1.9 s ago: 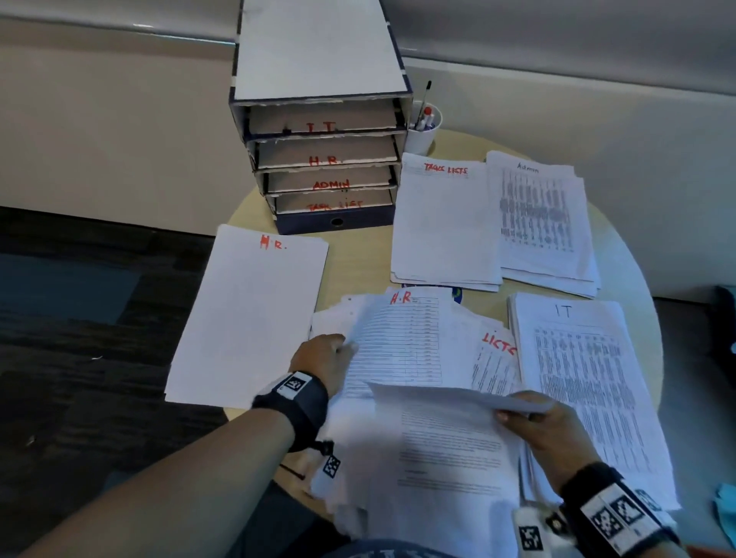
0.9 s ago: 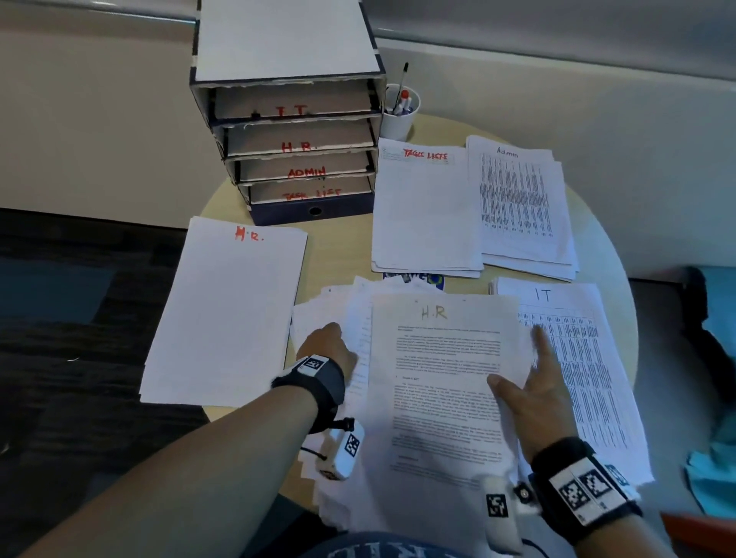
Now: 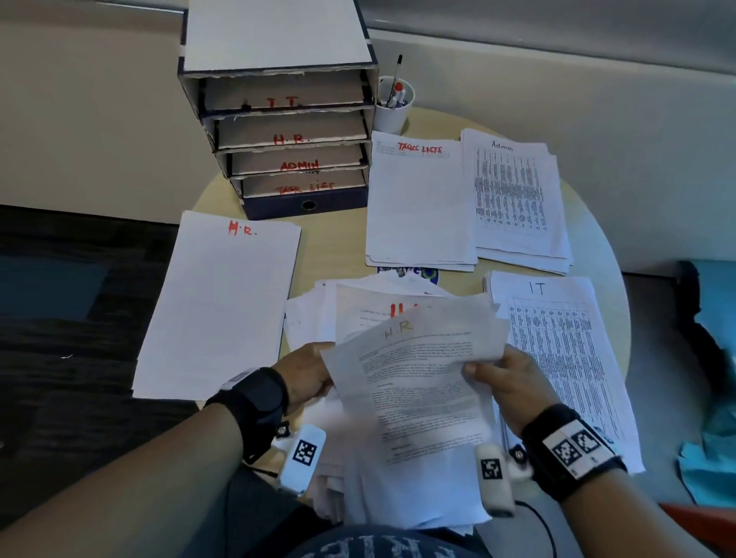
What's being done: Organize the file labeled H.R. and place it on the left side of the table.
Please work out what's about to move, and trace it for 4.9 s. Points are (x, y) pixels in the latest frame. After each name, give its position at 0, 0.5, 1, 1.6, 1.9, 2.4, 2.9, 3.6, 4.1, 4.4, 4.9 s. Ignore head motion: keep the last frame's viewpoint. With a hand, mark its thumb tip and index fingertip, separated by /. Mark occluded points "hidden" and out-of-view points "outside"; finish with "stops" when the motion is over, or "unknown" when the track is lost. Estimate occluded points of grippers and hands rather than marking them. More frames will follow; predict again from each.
H.R. papers: (420, 408) (445, 405) (439, 409) (428, 407) (446, 397) (418, 402) (470, 446) (427, 338) (411, 313) (427, 205) (413, 275)
left hand: (343, 374)/(344, 379) (353, 357)/(321, 320) (311, 328)/(312, 350) (330, 343)/(335, 338) (337, 341)/(316, 313) (335, 359)/(344, 345) (344, 391)/(371, 384) (349, 349)/(345, 348) (338, 254)/(335, 229) (349, 257)/(347, 236) (336, 288)/(331, 264)
right hand: (459, 368)/(460, 351) (490, 368)/(495, 344) (484, 379)/(479, 359) (488, 375)/(484, 355) (496, 366)/(502, 331) (468, 374)/(463, 337) (570, 430)/(537, 411) (493, 329)/(513, 306) (478, 285)/(469, 285) (496, 254)/(503, 243) (450, 310)/(469, 278)

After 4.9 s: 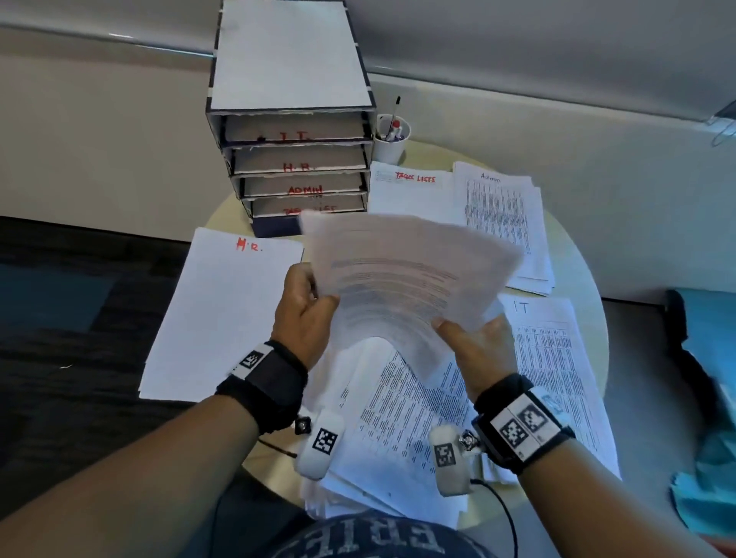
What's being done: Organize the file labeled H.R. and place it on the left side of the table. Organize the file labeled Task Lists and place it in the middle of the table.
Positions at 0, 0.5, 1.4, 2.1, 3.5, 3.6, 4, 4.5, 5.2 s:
H.R. papers: (403, 288) (404, 271) (187, 281) (211, 307) (217, 311) stops
Tasks Lists papers: (408, 420) (408, 420) (408, 420) (408, 420) (385, 388) (387, 388) (381, 375) (367, 375) (377, 374)
left hand: (334, 296)/(330, 275) (352, 284)/(351, 262) (155, 356)/(166, 363) (221, 364)/(219, 380) (330, 380)/(307, 373) (343, 380)/(311, 359) (331, 362)/(304, 365) (308, 359)/(297, 358) (318, 357)/(301, 361)
right hand: (434, 319)/(452, 291) (435, 307)/(442, 284) (386, 309)/(392, 273) (402, 403)/(398, 371) (417, 422)/(417, 378) (417, 417)/(420, 377) (437, 381)/(457, 362) (417, 372)/(426, 362) (420, 336)/(438, 327)

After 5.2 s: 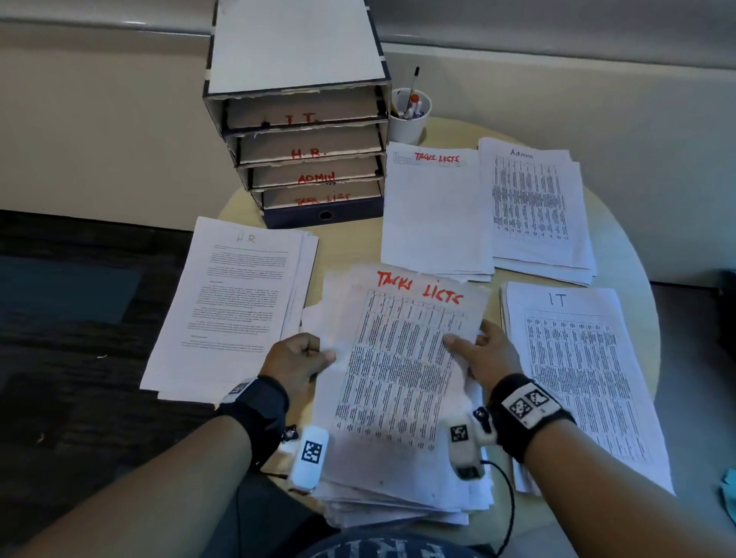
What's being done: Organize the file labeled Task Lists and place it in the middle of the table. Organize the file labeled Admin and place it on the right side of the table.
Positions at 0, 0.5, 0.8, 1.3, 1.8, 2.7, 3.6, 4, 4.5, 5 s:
Tasks Lists papers: (397, 377) (454, 368) (428, 419) (464, 434) (462, 426) (426, 312) (444, 210) (438, 211) stops
Admin papers: hidden hidden hidden (405, 311) (405, 311) (405, 311) (405, 311) (405, 311) (434, 410) (463, 462)
left hand: (333, 358)/(316, 363) (317, 346)/(317, 350) (347, 367)/(348, 370) (386, 366)/(355, 332) (381, 341)/(372, 315) (377, 296)/(374, 278) (373, 365)/(359, 324) (366, 369)/(340, 333) (357, 398)/(371, 399) (376, 365)/(347, 337)
right hand: (444, 335)/(463, 324) (518, 322)/(514, 320) (483, 371)/(479, 360) (535, 405)/(539, 394) (523, 389)/(521, 376) (485, 382)/(495, 396) (481, 254)/(482, 255) (483, 261)/(497, 253) (484, 379)/(491, 361) (508, 418)/(507, 414)

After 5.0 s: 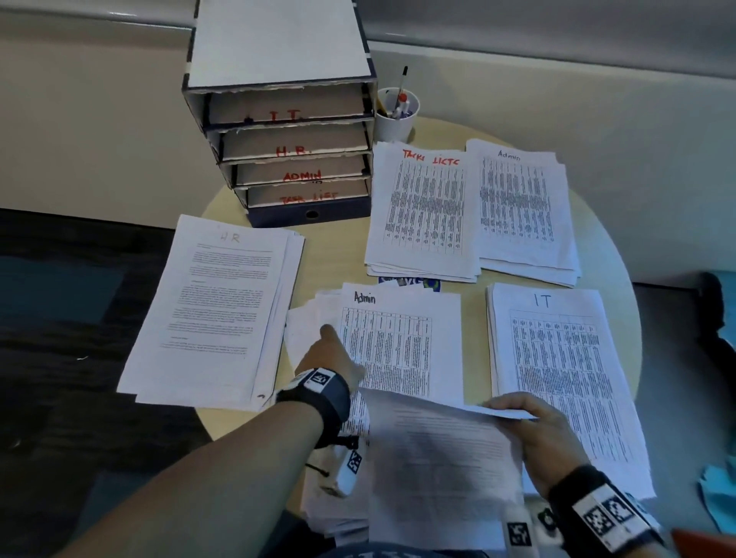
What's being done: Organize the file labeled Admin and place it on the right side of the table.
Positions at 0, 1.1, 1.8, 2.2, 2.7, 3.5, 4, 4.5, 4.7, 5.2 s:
Admin papers: (443, 466) (432, 429) (418, 434) (399, 439) (435, 414) (430, 416) (419, 453) (420, 456) (401, 444) (416, 418)
left hand: (361, 366)/(333, 338) (343, 365)/(319, 348) (305, 342)/(306, 346) (331, 388)/(349, 382) (334, 357)/(316, 343) (345, 371)/(309, 337) (307, 342)/(302, 362) (292, 341)/(301, 342) (328, 386)/(324, 388) (351, 364)/(315, 340)
right hand: (493, 419)/(491, 415) (489, 398)/(487, 393) (479, 395)/(476, 387) (462, 384)/(460, 372) (491, 384)/(494, 361) (491, 381)/(513, 342) (478, 389)/(480, 384) (477, 404)/(479, 397) (465, 391)/(468, 390) (480, 384)/(489, 355)

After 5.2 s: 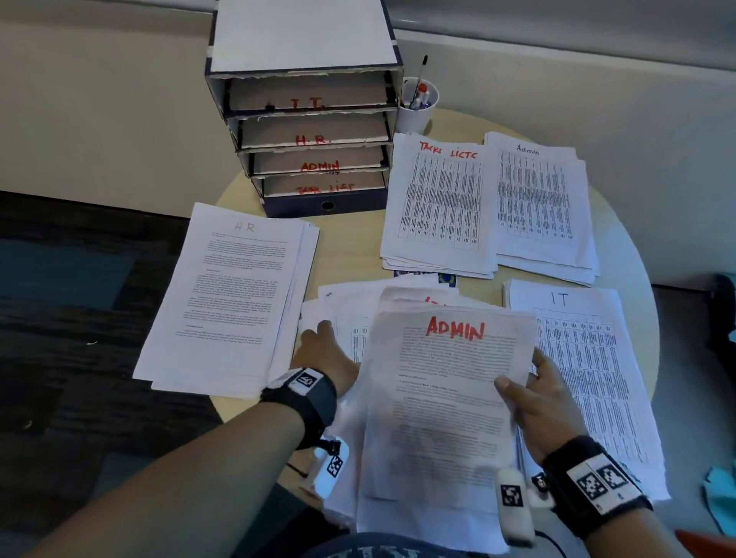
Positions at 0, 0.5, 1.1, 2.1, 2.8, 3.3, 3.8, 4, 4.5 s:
Admin papers: (443, 414) (438, 446) (446, 465) (447, 426) (454, 453) (444, 450) (426, 430) (418, 405) (424, 334)
left hand: (366, 357)/(330, 332) (366, 364)/(335, 336) (374, 359)/(343, 324) (371, 356)/(332, 330) (334, 333)/(332, 330) (334, 335)/(340, 338) (360, 356)/(365, 357) (365, 342)/(368, 337) (355, 336)/(344, 341)
right hand: (497, 381)/(506, 352) (517, 414)/(506, 400) (561, 368)/(534, 401) (510, 392)/(510, 379) (522, 399)/(514, 396) (508, 395)/(504, 392) (486, 368)/(473, 344) (464, 353)/(461, 334) (487, 325)/(521, 296)

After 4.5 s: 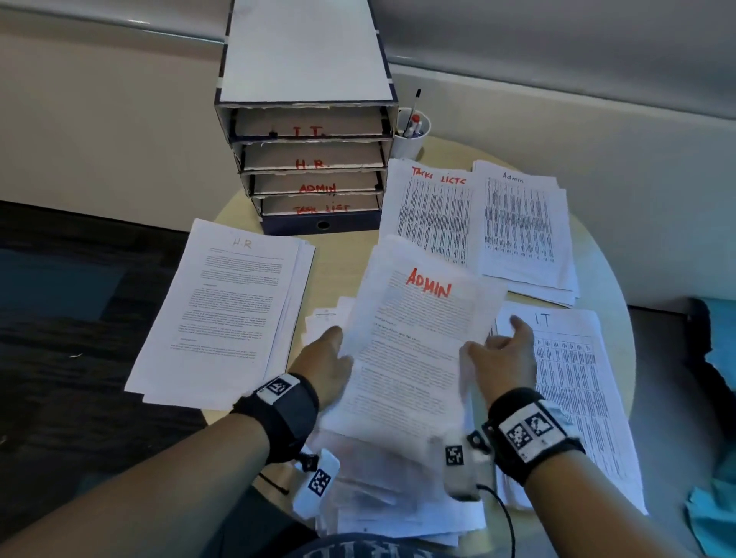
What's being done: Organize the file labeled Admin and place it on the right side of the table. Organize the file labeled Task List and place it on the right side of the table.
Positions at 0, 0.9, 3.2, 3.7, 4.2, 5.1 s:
Admin papers: (414, 351) (416, 190) hidden (525, 232) stops
Task List sheet: (391, 483) (391, 483) (391, 483) (391, 483) (391, 483) (383, 367)
left hand: (348, 352)/(337, 357) (350, 263)/(355, 238) unknown
right hand: (473, 343)/(505, 316) (479, 286)/(480, 275) unknown

